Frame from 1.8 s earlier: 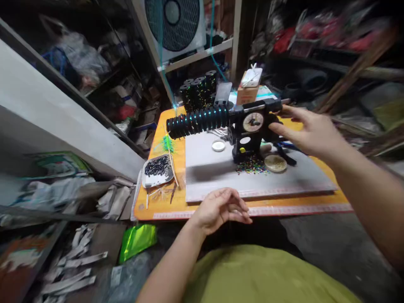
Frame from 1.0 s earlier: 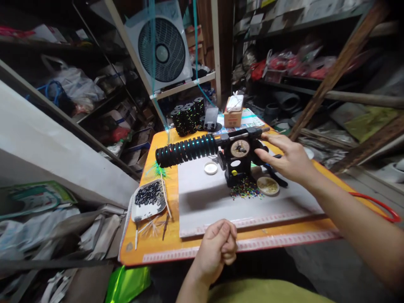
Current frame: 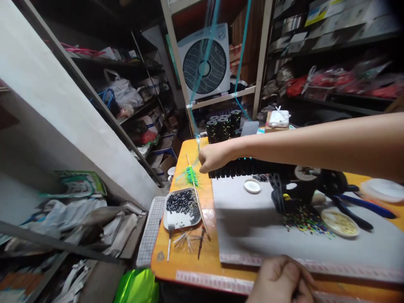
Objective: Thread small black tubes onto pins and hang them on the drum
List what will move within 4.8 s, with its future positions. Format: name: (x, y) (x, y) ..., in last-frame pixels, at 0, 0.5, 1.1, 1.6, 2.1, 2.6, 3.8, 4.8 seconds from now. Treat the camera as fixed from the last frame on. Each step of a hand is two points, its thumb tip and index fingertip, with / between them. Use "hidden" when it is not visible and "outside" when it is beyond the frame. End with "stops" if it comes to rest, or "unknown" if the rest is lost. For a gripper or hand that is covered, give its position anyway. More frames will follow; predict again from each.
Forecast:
orange-tipped bundle of pins: (186, 240) (186, 240) (186, 240) (186, 240) (186, 240) hidden (190, 229) (186, 206)
left hand: (295, 258)/(309, 283) (301, 258)/(305, 276) (302, 266)/(304, 277) (312, 277)/(320, 299) outside/(217, 291) (190, 238)/(196, 232) (198, 233)/(194, 230) (198, 209)/(194, 209)

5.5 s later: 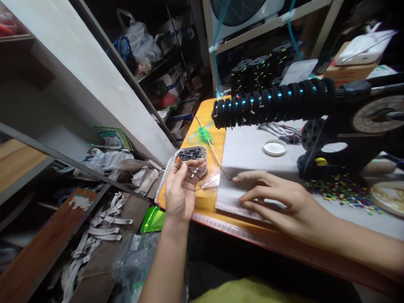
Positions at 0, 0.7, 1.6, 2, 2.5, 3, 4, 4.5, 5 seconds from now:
orange-tipped bundle of pins: (179, 162) (129, 192) (243, 203) (244, 207) (244, 208) (223, 219) (221, 215) (169, 184) (175, 169)
left hand: (189, 161)/(190, 165) (141, 187)/(144, 192) (250, 204)/(250, 206) (250, 207)/(250, 217) (250, 210)/(252, 217) (227, 215)/(231, 227) (230, 216)/(235, 221) (171, 185)/(167, 189) (170, 170)/(178, 172)
right hand: (249, 202)/(242, 208) (233, 196)/(227, 204) (265, 206)/(258, 212) (267, 206)/(259, 213) (264, 210)/(261, 220) (261, 214)/(254, 221) (261, 224)/(257, 231) (266, 219)/(258, 220) (263, 219)/(255, 218)

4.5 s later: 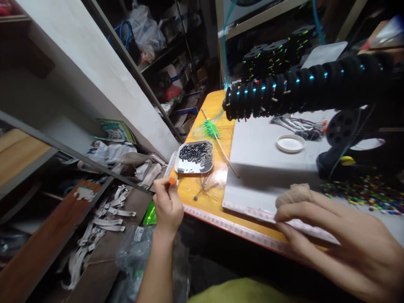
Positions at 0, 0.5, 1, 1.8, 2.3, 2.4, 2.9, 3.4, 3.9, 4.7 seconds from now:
orange-tipped bundle of pins: (172, 180) (179, 164) (180, 171) (181, 189) stops
dark grey-tipped bundle of pins: (201, 189) (201, 189) (201, 189) (240, 192) (275, 202) (271, 207) (227, 211) (250, 205) (262, 210) (238, 210)
left hand: (175, 180)/(171, 185) (174, 165)/(182, 167) (186, 189)/(194, 177) (230, 194)/(230, 196) (247, 210)/(247, 189) (261, 215)/(264, 195) (230, 207)/(232, 211) (258, 209)/(252, 214) (265, 215)/(262, 219) (245, 213)/(249, 230)
right hand: (283, 223)/(275, 224) (279, 223)/(270, 221) (279, 226)/(265, 226) (285, 228)/(275, 228) (283, 220)/(279, 225) (280, 226)/(273, 229) (284, 223)/(282, 229) (280, 206)/(277, 214) (279, 212)/(273, 219) (276, 206)/(277, 219)

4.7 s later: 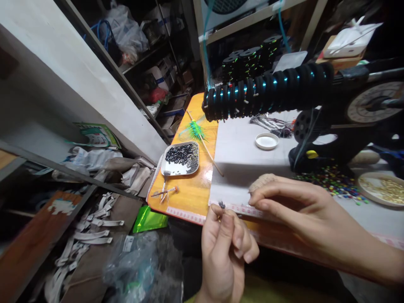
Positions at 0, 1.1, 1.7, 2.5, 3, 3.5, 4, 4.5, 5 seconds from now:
dark grey-tipped bundle of pins: (222, 208) (214, 214) (216, 215) hidden hidden hidden (219, 189) (218, 191) (217, 192)
left hand: (226, 210)/(231, 226) (220, 211)/(224, 222) (222, 211)/(227, 224) (190, 150)/(188, 149) (197, 153)/(194, 150) (188, 149)/(186, 151) (253, 198)/(231, 208) (252, 199)/(231, 210) (252, 200)/(230, 211)
right hand: (252, 201)/(254, 213) (252, 218)/(247, 223) (256, 226)/(245, 223) (252, 222)/(253, 225) (257, 216)/(251, 225) (258, 208)/(256, 217) (261, 208)/(263, 217) stops

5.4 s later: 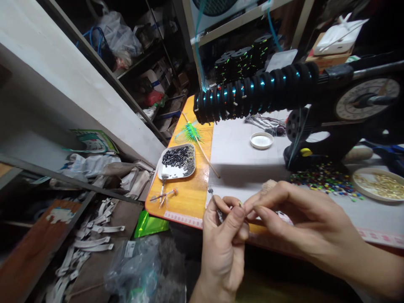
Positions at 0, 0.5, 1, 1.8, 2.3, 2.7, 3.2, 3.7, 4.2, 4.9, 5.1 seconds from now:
dark grey-tipped bundle of pins: (212, 195) (211, 202) (200, 234) (185, 265) (230, 211) (226, 213) (208, 215) (216, 213) (216, 213) (188, 240) (145, 210)
left hand: (247, 204)/(227, 213) (250, 209)/(231, 215) (224, 240)/(225, 249) (213, 251)/(206, 245) (233, 218)/(239, 227) (230, 220)/(239, 232) (212, 220)/(216, 231) (220, 219)/(224, 232) (221, 216)/(223, 227) (194, 235)/(203, 240) (159, 200)/(159, 206)
right hand: (255, 211)/(256, 221) (248, 210)/(245, 218) (248, 264)/(232, 257) (244, 254)/(229, 256) (237, 211)/(233, 219) (240, 214)/(241, 227) (241, 218)/(237, 225) (241, 225)/(234, 224) (240, 223)/(234, 222) (247, 234)/(237, 240) (251, 225)/(236, 226)

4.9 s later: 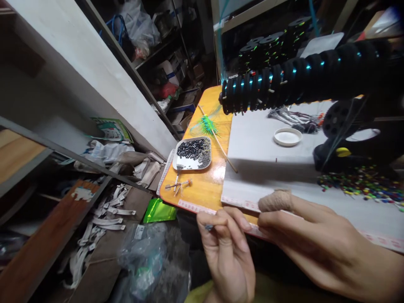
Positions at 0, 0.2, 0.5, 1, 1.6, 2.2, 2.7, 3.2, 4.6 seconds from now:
orange-tipped bundle of pins: (179, 185) (179, 185) (182, 181) (228, 209) (257, 212) (228, 212) (232, 212) (236, 209) (201, 192)
dark grey-tipped bundle of pins: (209, 226) (167, 194) (187, 198) (218, 204) (245, 209) (222, 208) (225, 208) (229, 205) (193, 190)
left hand: (216, 222)/(224, 229) (180, 186)/(180, 192) (187, 186)/(190, 180) (234, 205)/(235, 213) (263, 211)/(261, 212) (242, 214)/(239, 217) (245, 214)/(242, 221) (247, 212)/(247, 220) (201, 190)/(203, 192)
right hand: (271, 229)/(260, 234) (275, 221)/(260, 219) (271, 225)/(263, 232) (271, 214)/(264, 222) (269, 207)/(267, 215) (268, 218)/(258, 219) (276, 221)/(261, 217) (268, 225)/(258, 220) (273, 209)/(272, 216)

